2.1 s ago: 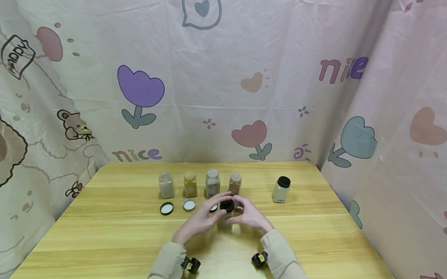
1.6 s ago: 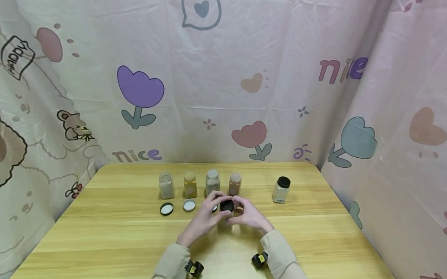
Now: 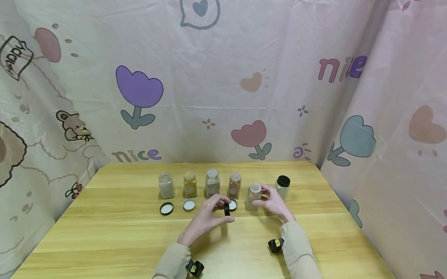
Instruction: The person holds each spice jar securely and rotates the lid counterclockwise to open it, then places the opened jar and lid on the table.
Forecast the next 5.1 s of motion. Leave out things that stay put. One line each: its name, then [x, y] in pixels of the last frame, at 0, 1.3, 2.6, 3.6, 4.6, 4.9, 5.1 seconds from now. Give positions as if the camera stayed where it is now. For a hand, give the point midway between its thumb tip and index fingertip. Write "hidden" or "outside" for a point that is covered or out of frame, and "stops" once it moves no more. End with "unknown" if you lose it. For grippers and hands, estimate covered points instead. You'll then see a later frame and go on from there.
small glass jar of off-white powder: [254, 198] [253, 186] stops
black lid with white liner: [227, 209] [236, 212] [253, 206] stops
labeled glass jar of white seasoning: [282, 191] [282, 191] [282, 191] [282, 191] [279, 194] [280, 199] [280, 204]
black screw lid: [284, 181] [284, 181] [284, 181] [284, 181] [284, 182] [283, 187] [284, 192]
left hand: [228, 213] [236, 214] [250, 207] [222, 206] stops
right hand: [250, 195] [260, 185] [278, 177] [282, 182] [278, 185] [276, 192] [276, 197]

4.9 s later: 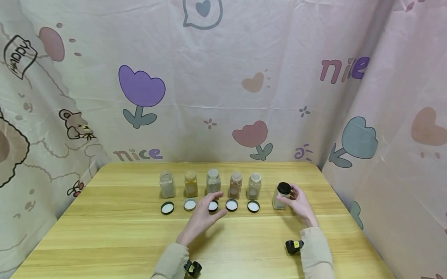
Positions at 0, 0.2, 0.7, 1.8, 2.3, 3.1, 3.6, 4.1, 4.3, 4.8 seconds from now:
labeled glass jar of white seasoning: [281, 199] [281, 205] [272, 215] [232, 221] [229, 221] stops
black screw lid: [284, 188] [285, 193] [276, 204] [233, 208] [231, 208] stops
left hand: [221, 204] [220, 204] [220, 204] [220, 202] [227, 207] [229, 211] [230, 209] [228, 211] [229, 211] [225, 210]
right hand: [277, 193] [276, 198] [267, 212] [224, 215] [222, 219] stops

